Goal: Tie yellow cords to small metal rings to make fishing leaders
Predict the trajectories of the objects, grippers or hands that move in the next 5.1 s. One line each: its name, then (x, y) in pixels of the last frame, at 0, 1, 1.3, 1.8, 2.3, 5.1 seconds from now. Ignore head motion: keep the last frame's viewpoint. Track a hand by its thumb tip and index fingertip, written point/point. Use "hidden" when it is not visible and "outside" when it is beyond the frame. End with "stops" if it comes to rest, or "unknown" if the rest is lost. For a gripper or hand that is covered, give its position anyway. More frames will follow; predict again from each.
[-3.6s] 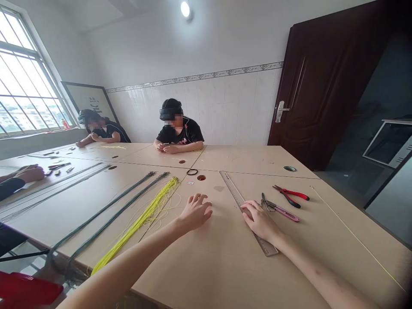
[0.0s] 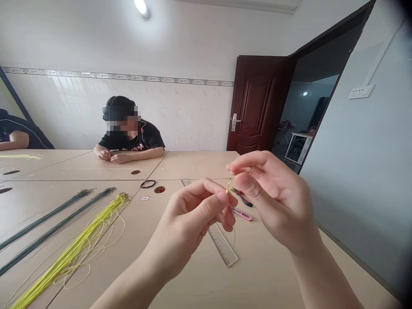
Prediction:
yellow cord with metal hook: (227, 191) (225, 198) (224, 196) (218, 189) (222, 195) (220, 190)
left hand: (228, 190)/(233, 206) (221, 199)/(225, 216) (222, 194)/(222, 216) (215, 188)/(216, 210) (219, 187)/(218, 212) (222, 188)/(220, 203)
right hand: (236, 176)/(230, 177) (230, 199)/(231, 206) (231, 195)/(229, 202) (233, 192)/(224, 190) (234, 194)/(223, 195) (241, 207)/(257, 226)

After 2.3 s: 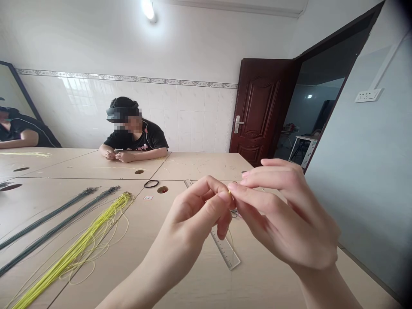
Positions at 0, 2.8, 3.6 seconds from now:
left hand: (228, 188)/(226, 213) (229, 189)/(226, 204) (232, 197)/(233, 209)
right hand: (241, 195)/(231, 196) (251, 208)/(266, 228) (239, 195)/(239, 205)

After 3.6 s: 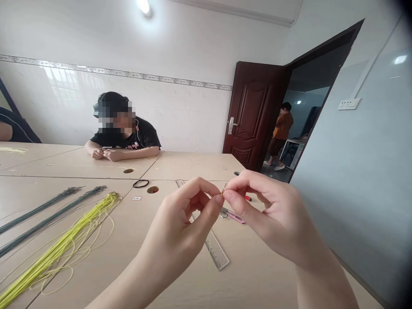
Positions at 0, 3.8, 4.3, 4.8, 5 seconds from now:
clear plastic ruler: (206, 232) hidden hidden hidden (287, 232)
yellow cord with metal hook: (222, 194) (119, 166) (113, 169) (165, 171) (187, 179)
left hand: (220, 197)/(221, 209) (124, 167)/(118, 193) (112, 168)/(115, 194) (166, 169)/(169, 191) (188, 178)/(191, 197)

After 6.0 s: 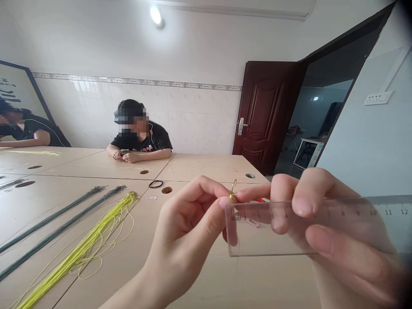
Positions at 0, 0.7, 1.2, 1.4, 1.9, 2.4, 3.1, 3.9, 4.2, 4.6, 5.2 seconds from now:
yellow cord with metal hook: (231, 197) (236, 204) (239, 206) (238, 206) (239, 208) (239, 209) stops
left hand: (232, 197)/(235, 212) (235, 205)/(242, 219) (240, 207)/(245, 219) (240, 206)/(245, 221) (246, 210)/(245, 223) (248, 207)/(246, 225) (244, 212)/(247, 230) (250, 218)/(250, 229) (244, 216)/(246, 229) (246, 216)/(246, 229) (237, 209)/(246, 222)

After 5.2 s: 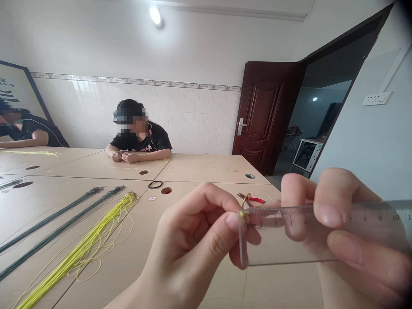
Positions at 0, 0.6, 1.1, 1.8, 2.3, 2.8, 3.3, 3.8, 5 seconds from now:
clear plastic ruler: hidden hidden hidden (279, 151) (239, 194) (192, 243) stops
yellow cord with metal hook: (241, 215) (242, 214) (242, 215) (206, 183) (240, 204) (238, 201) (237, 199) (244, 215) (250, 222)
left hand: (239, 212)/(249, 226) (248, 217)/(249, 231) (241, 213)/(251, 231) (224, 174)/(230, 187) (238, 203)/(240, 223) (225, 204)/(232, 215) (223, 206)/(232, 217) (242, 209)/(247, 228) (226, 217)/(241, 237)
right hand: (330, 233)/(334, 230) (329, 236)/(330, 227) (327, 239)/(333, 233) (232, 188)/(232, 199) unknown

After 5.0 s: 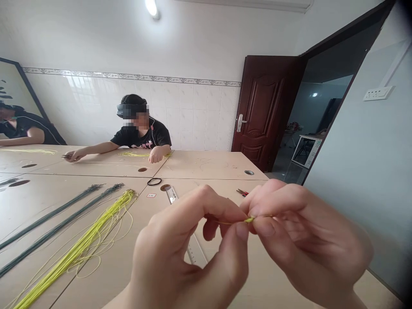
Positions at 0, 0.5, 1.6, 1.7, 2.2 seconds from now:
right hand: (247, 219)/(250, 228) (250, 219)/(255, 237) (250, 223)/(258, 240) (251, 223)/(258, 241) (249, 219)/(257, 232)

